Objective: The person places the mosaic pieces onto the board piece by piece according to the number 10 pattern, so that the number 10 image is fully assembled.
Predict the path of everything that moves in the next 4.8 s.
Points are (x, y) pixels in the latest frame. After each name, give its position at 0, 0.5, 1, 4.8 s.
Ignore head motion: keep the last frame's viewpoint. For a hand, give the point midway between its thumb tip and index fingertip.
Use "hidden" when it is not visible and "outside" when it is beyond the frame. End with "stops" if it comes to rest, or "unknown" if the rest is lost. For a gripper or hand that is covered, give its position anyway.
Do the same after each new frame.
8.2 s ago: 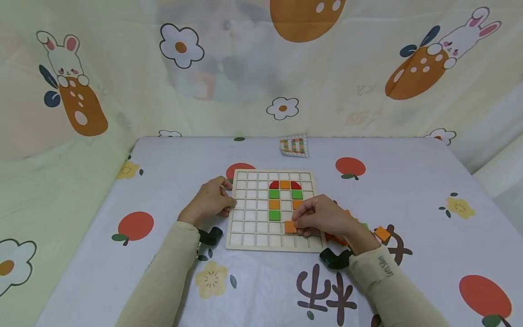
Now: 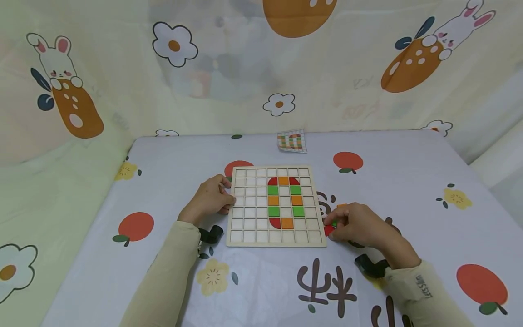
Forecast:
red quarter-circle tile: (329, 230) (340, 234) (344, 237) (299, 223)
right hand: (337, 229) (347, 232) (352, 237) (335, 202)

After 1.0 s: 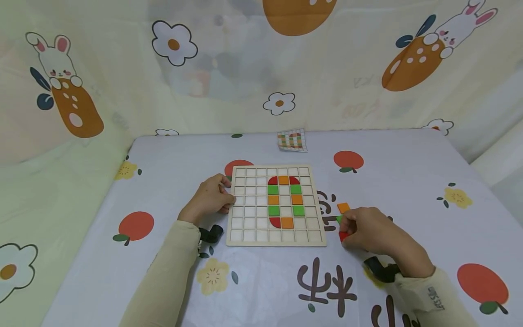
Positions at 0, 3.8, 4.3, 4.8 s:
red quarter-circle tile: (344, 236) (299, 222) stops
right hand: (353, 236) (336, 201) (361, 207) (365, 218)

